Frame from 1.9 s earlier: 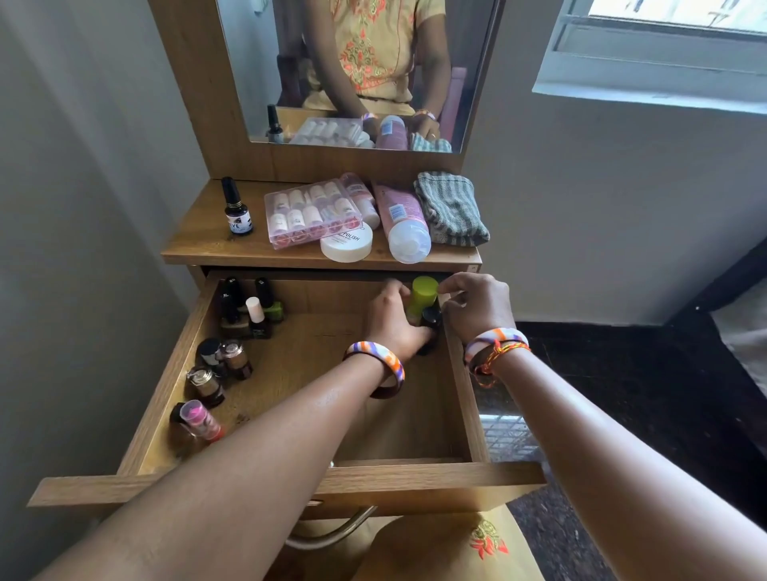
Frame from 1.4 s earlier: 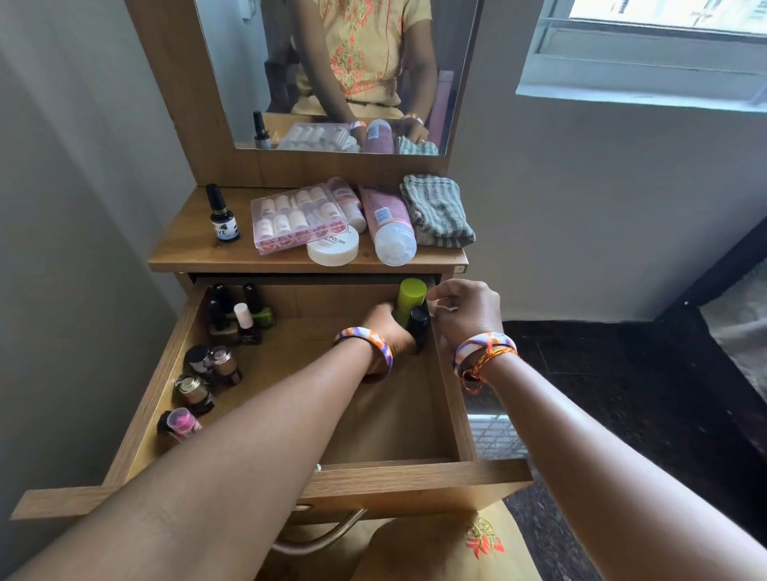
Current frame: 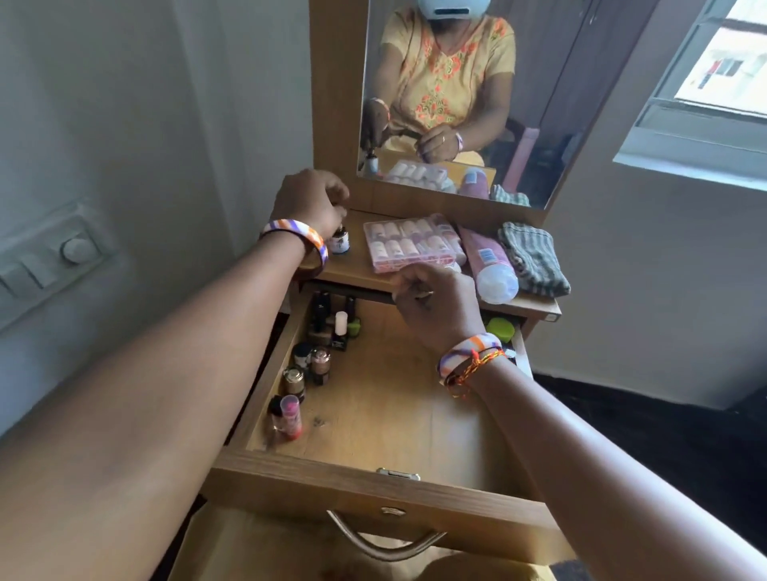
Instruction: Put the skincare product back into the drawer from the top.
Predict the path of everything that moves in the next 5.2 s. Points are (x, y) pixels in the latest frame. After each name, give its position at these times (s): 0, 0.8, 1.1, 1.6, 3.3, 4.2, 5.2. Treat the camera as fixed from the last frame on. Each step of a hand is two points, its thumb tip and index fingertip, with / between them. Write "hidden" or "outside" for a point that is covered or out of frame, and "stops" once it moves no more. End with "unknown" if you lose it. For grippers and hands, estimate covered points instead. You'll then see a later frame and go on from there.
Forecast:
dark nail polish bottle with white label: (339, 236) (348, 390) (320, 394) (315, 390) stops
clear pink box of artificial nails: (409, 243) (409, 243) (409, 243) (409, 243) (372, 231) stops
round white jar: (448, 267) (448, 267) (448, 267) (448, 267) (448, 267) (454, 296) (488, 417)
left hand: (340, 207)/(345, 195) (322, 289)/(320, 291) (289, 311)/(291, 304) (299, 323)/(299, 316) (348, 235)/(333, 239) (464, 320)/(454, 268) (487, 451)/(479, 408)
right hand: (403, 291)/(392, 285) (345, 399)/(349, 388) (318, 404)/(322, 380) (329, 409)/(325, 402) (418, 342)/(422, 339) (461, 333)/(458, 347) (499, 438)/(508, 443)

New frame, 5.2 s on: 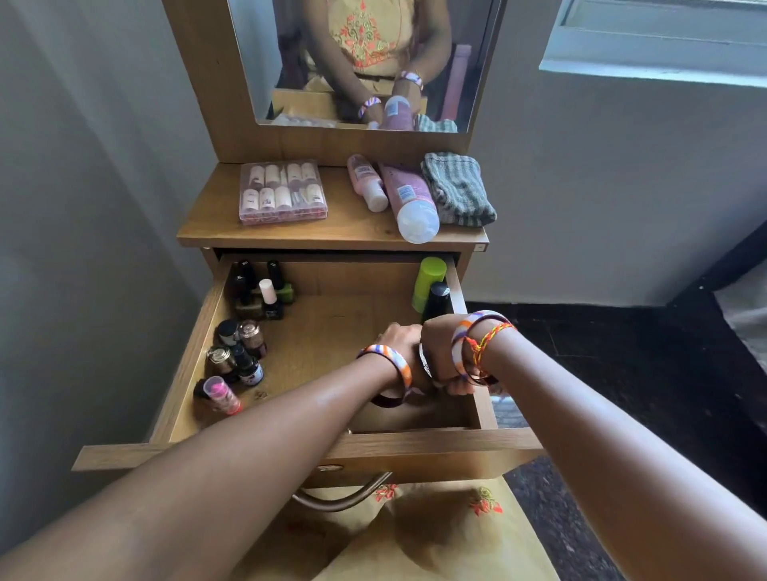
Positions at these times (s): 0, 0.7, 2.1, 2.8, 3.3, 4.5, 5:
round white jar: (428, 357) (422, 367) (422, 367) (422, 367) (414, 369) (408, 337) (408, 337)
small pink bottle: (367, 182) (371, 183) (382, 315) (404, 406) (405, 414) (413, 409) (401, 410)
left hand: (433, 389)/(424, 350) (372, 188)/(364, 172) (342, 325)/(358, 322) (384, 410)/(393, 400) (394, 409)/(394, 404) (389, 411)/(395, 392) (380, 413)/(381, 398)
right hand: (439, 375)/(447, 378) (417, 202)/(417, 208) (415, 330)/(402, 302) (441, 402)/(434, 382) (442, 388)/(440, 373) (440, 392)/(438, 355) (435, 384)/(423, 362)

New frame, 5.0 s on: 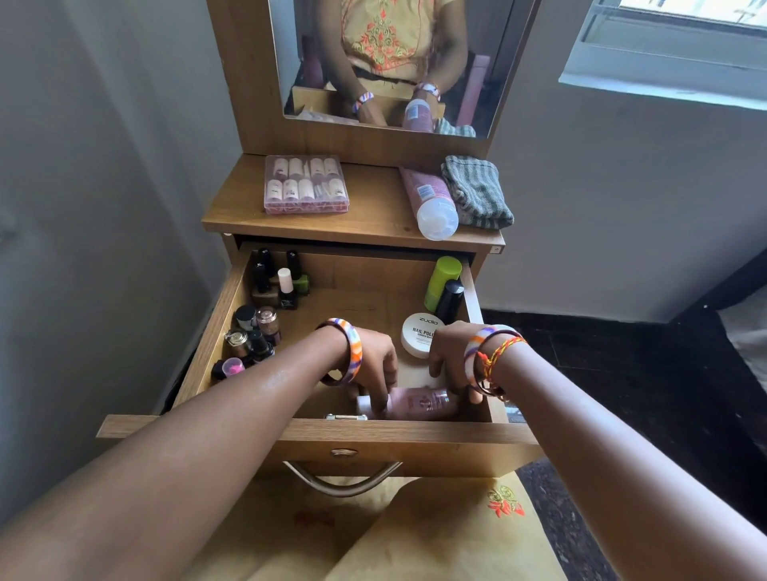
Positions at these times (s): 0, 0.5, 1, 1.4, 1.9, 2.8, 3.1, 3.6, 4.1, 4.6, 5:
small pink bottle: (411, 404) (428, 388) (438, 382) (447, 409) (446, 410) (447, 378) stops
large pink tube with white cap: (429, 202) (429, 202) (429, 202) (429, 202) (429, 202) (419, 178) (399, 209) (348, 359) (361, 382) (352, 393) (352, 393)
left hand: (391, 405)/(391, 392) (430, 402)/(408, 397) (397, 321)/(387, 325) (412, 330)/(396, 316) (410, 328)/(389, 310) (358, 231)/(361, 236) (267, 183)/(317, 237) (366, 359)/(350, 345) (364, 392)/(361, 369) (366, 320)/(363, 308) (321, 189)/(292, 177)
right hand: (446, 380)/(434, 358) (455, 370)/(448, 347) (433, 378)/(424, 356) (432, 369)/(424, 351) (431, 375)/(425, 356) (429, 190)/(451, 184) (428, 246)/(439, 228) (408, 364)/(394, 330) (411, 392)/(398, 354) (385, 351)/(382, 335) (325, 203)/(348, 180)

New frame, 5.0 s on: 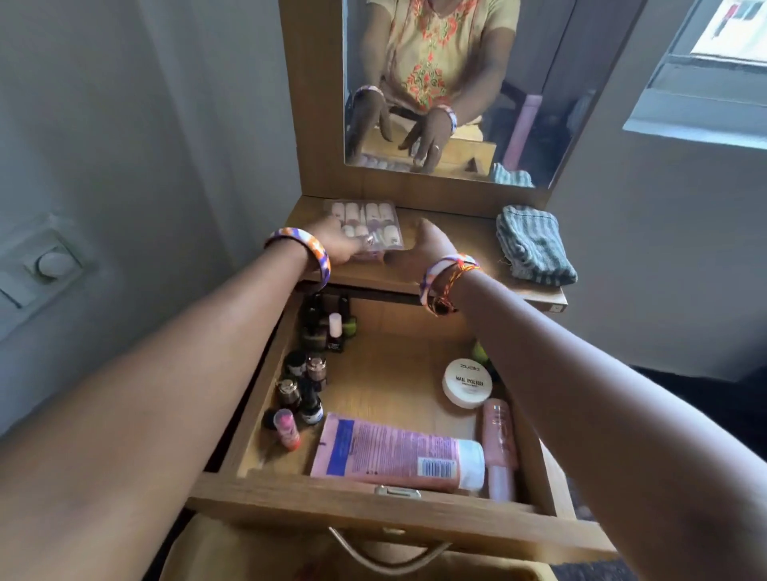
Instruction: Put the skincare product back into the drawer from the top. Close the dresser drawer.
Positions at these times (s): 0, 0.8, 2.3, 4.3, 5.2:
clear pink box of artificial nails: (366, 226) (428, 271) (400, 366) (412, 378) (412, 378)
wooden drawer with metal handle: (395, 431) (395, 431) (395, 431) (400, 451) (401, 373)
left hand: (378, 239)/(348, 223) (397, 267)/(391, 262) (367, 364)/(366, 356) (386, 480)/(394, 440) (404, 353)/(403, 231)
right hand: (382, 253)/(404, 229) (456, 298)/(453, 279) (450, 390)/(443, 387) (510, 373)/(491, 417) (448, 352)/(430, 271)

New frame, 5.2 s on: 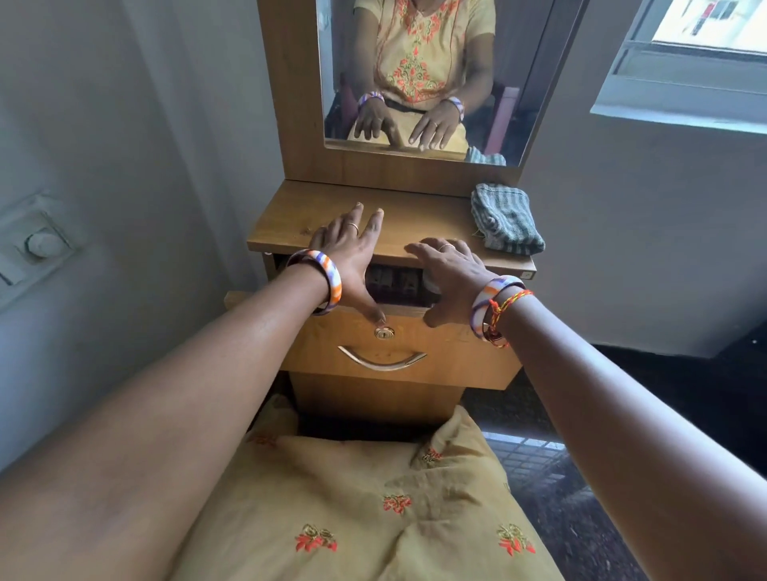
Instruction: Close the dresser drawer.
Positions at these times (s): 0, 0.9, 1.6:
wooden drawer with metal handle: (381, 339) (388, 291) (388, 289)
left hand: (384, 319)/(380, 205) (358, 254)/(373, 208) (386, 266)/(373, 219)
right hand: (425, 317)/(406, 242) (424, 282)/(411, 247) (423, 286)/(415, 248)

